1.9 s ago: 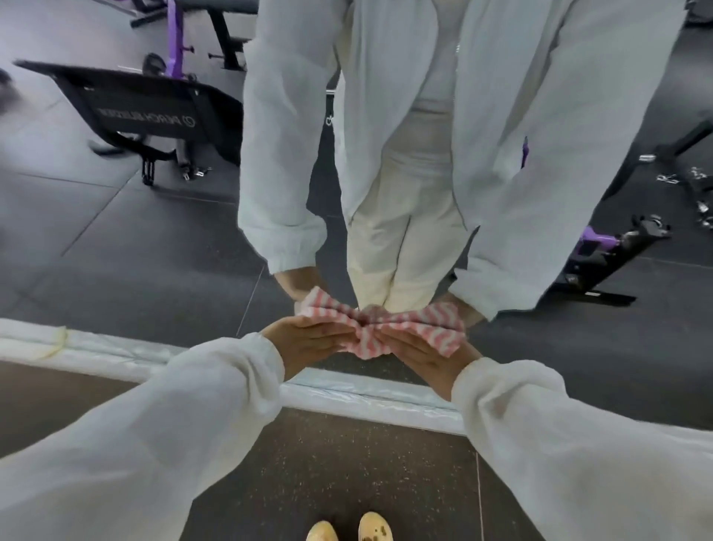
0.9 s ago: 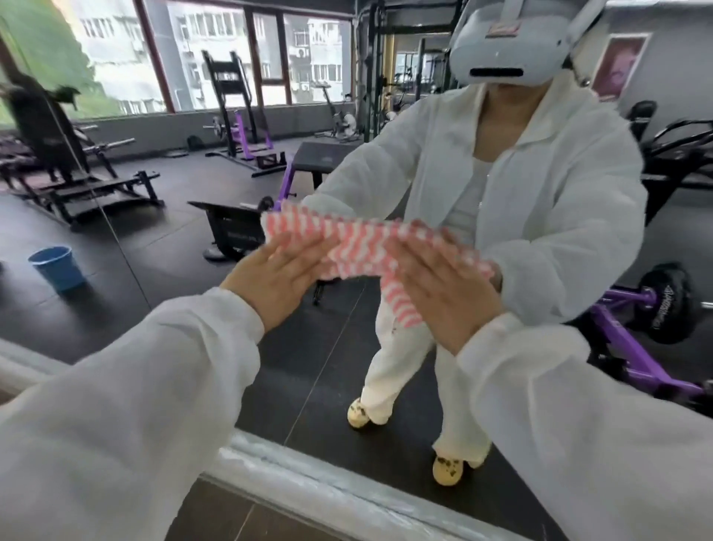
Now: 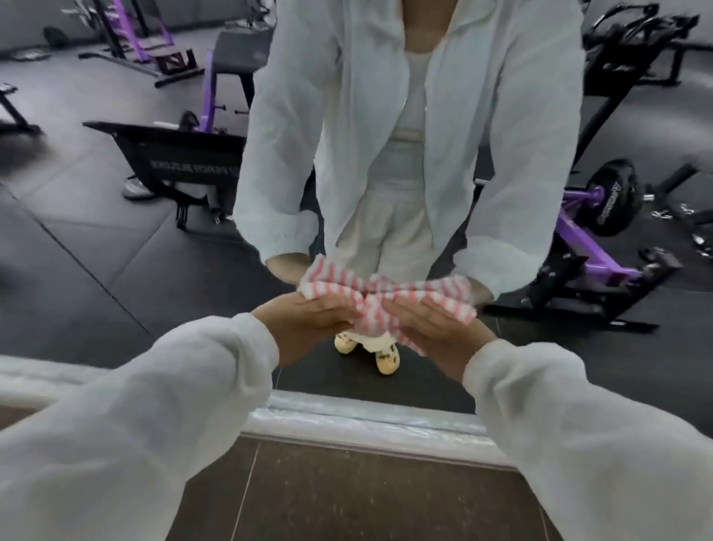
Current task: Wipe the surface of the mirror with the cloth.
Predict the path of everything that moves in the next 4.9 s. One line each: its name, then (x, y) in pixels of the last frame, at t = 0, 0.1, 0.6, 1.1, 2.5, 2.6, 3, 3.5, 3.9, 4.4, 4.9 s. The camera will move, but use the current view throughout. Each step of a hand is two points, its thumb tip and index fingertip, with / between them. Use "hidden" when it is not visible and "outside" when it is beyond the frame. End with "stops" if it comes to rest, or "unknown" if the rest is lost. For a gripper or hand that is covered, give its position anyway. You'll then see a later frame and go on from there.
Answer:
pink and white striped cloth: (377, 312) (372, 329) (344, 355) (234, 190) (13, 45) (3, 49) (137, 257) (204, 345) (220, 366) (227, 351) (226, 357)
left hand: (308, 329)/(346, 308) (303, 344)/(341, 327) (299, 375)/(332, 348) (166, 236)/(191, 194) (0, 138)/outside (11, 149)/outside (104, 306)/(126, 261) (155, 371)/(185, 341) (184, 399)/(205, 365) (221, 386)/(202, 347) (218, 404)/(210, 353)
right hand: (430, 332)/(389, 302) (423, 354)/(389, 334) (373, 364)/(350, 345) (299, 215)/(264, 172) (24, 29)/(52, 23) (21, 49)/(22, 20) (147, 271)/(130, 242) (244, 365)/(218, 338) (261, 384)/(227, 363) (260, 376)/(240, 342) (257, 385)/(231, 360)

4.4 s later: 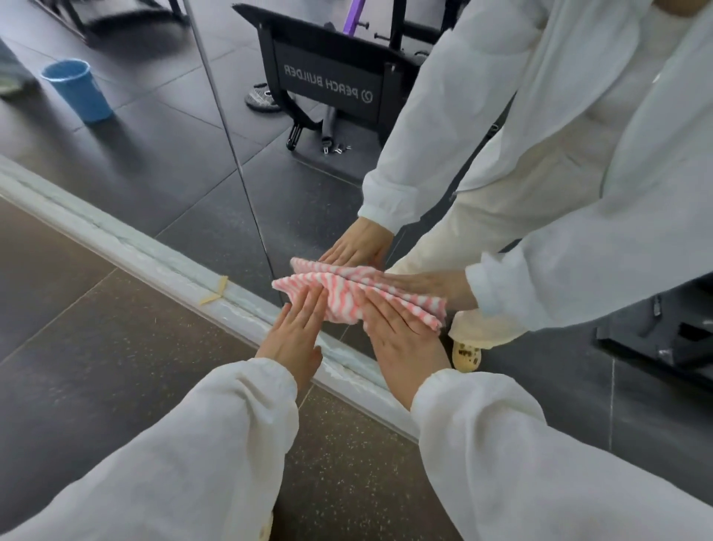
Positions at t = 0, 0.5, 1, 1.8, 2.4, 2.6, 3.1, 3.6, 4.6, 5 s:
pink and white striped cloth: (348, 298) (336, 302) (325, 336) (338, 359) (386, 294) (376, 312) (361, 370) (417, 388) (449, 391) (430, 408)
left hand: (324, 335)/(321, 283) (308, 348)/(317, 291) (324, 355)/(308, 326) (340, 376)/(332, 342) (378, 313)/(362, 263) (367, 320)/(367, 303) (340, 378)/(359, 361) (398, 406)/(410, 374) (414, 380)/(445, 382) (400, 409)/(419, 400)
right hand: (377, 343)/(377, 295) (363, 349)/(351, 311) (333, 364)/(331, 333) (342, 393)/(345, 363) (416, 331)/(416, 295) (400, 341)/(390, 306) (372, 408)/(369, 385) (445, 420)/(439, 393) (473, 423)/(455, 397) (464, 457)/(450, 435)

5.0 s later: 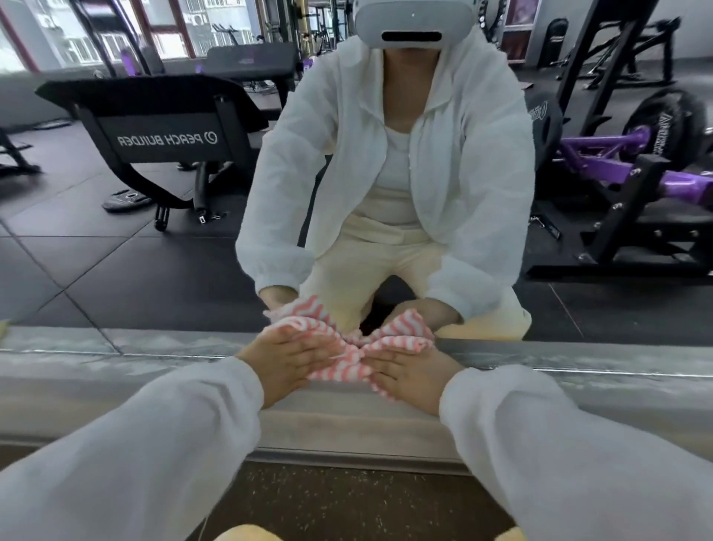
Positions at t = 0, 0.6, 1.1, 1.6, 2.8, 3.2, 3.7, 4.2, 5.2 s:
pink and white striped cloth: (351, 357) (291, 352) (258, 352) (428, 350) (503, 210) (449, 354) (461, 355) (531, 360) outside
left hand: (306, 374)/(334, 356) (239, 365)/(283, 343) (201, 379)/(246, 346) (372, 365)/(412, 335) (491, 235)/(527, 160) (394, 363)/(449, 339) (423, 371)/(476, 364) (480, 377)/(543, 364) outside
right hand: (427, 406)/(397, 386) (330, 373)/(304, 358) (293, 379)/(261, 350) (484, 383)/(442, 340) (515, 227)/(498, 194) (495, 406)/(470, 381) (486, 403)/(486, 397) (558, 399)/(545, 382) outside

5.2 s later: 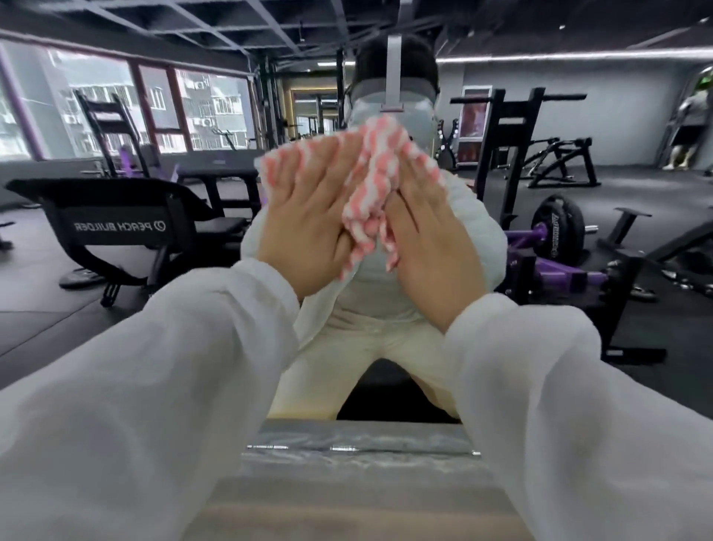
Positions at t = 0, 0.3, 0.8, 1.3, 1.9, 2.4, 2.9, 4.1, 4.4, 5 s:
pink and white striped cloth: (365, 178) (371, 395) (432, 424) (449, 75) (429, 343) (403, 448) (526, 412) (499, 415) (519, 441) outside
left hand: (366, 212)/(368, 150) (320, 408)/(372, 393) (390, 439)/(421, 414) (398, 118)/(436, 21) (377, 344)/(415, 323) (314, 487)/(364, 448) (482, 419)/(516, 397) (446, 420)/(500, 395) (472, 456)/(486, 437) (684, 216)/outside
right hand: (392, 227)/(386, 172) (410, 434)/(393, 421) (491, 530)/(471, 462) (485, 125)/(512, 38) (484, 377)/(448, 352) (453, 483)/(418, 447) (592, 470)/(557, 420) (564, 473)/(532, 437) (584, 491)/(543, 458) outside

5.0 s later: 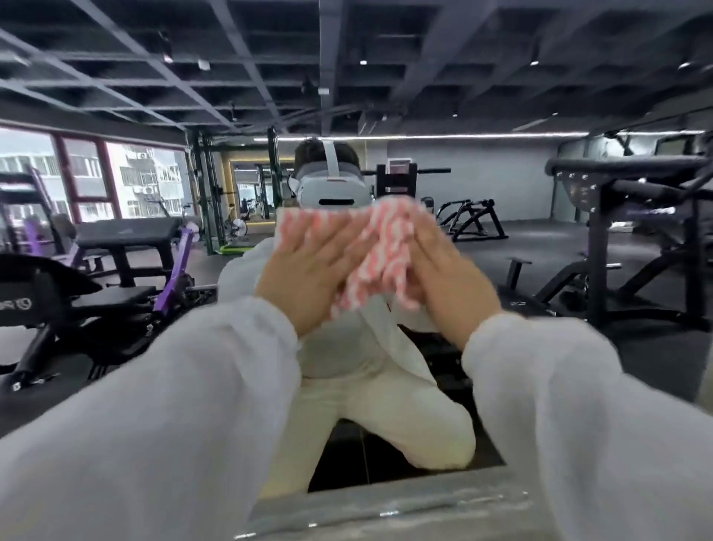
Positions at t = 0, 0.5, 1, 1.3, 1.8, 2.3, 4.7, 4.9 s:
pink and white striped cloth: (373, 248) (390, 199) (384, 479) (374, 474) (371, 472) (363, 488) (534, 462) (554, 347)
left hand: (339, 275)/(373, 222) (399, 232)/(397, 181) (329, 508)/(368, 465) (323, 508)/(364, 454) (331, 509)/(362, 453) (319, 514)/(367, 479) (501, 508)/(492, 489) (539, 386)/(542, 346)
right hand: (414, 272)/(408, 208) (431, 240)/(413, 189) (428, 506)/(390, 475) (409, 503)/(376, 463) (405, 495)/(368, 463) (398, 525)/(360, 493) (574, 455)/(541, 428) (604, 355)/(569, 330)

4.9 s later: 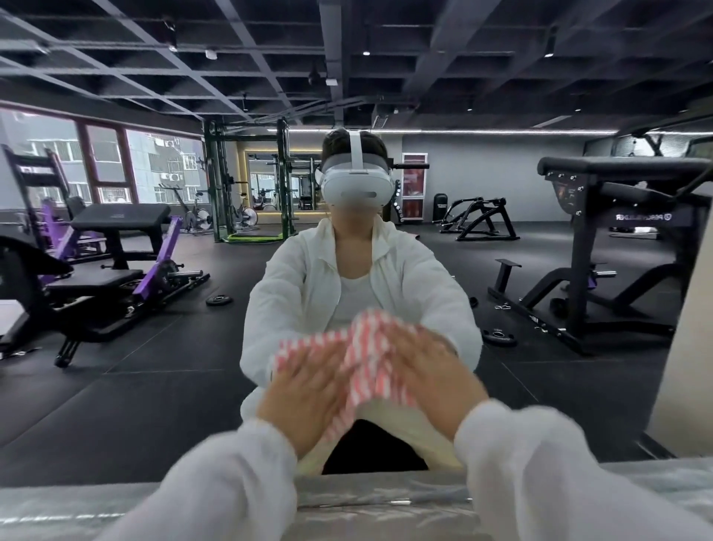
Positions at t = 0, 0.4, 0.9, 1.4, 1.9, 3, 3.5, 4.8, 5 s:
pink and white striped cloth: (362, 359) (380, 100) (433, 274) (418, 408) (403, 474) (489, 157) (533, 109) (518, 482) (520, 440)
left hand: (335, 400)/(358, 357) (363, 120)/(371, 65) (415, 300)/(423, 267) (355, 461)/(374, 422) outside/(365, 499) (478, 190)/(479, 147) (502, 145)/(519, 100) (477, 511)/(511, 480) (486, 469)/(482, 451)
right hand: (407, 372)/(377, 343) (433, 102)/(411, 58) (464, 284)/(448, 260) (474, 423)/(438, 406) (480, 531)/(430, 483) (539, 185)/(525, 163) (596, 149)/(580, 109) (575, 505)/(539, 477) (567, 474)/(551, 453)

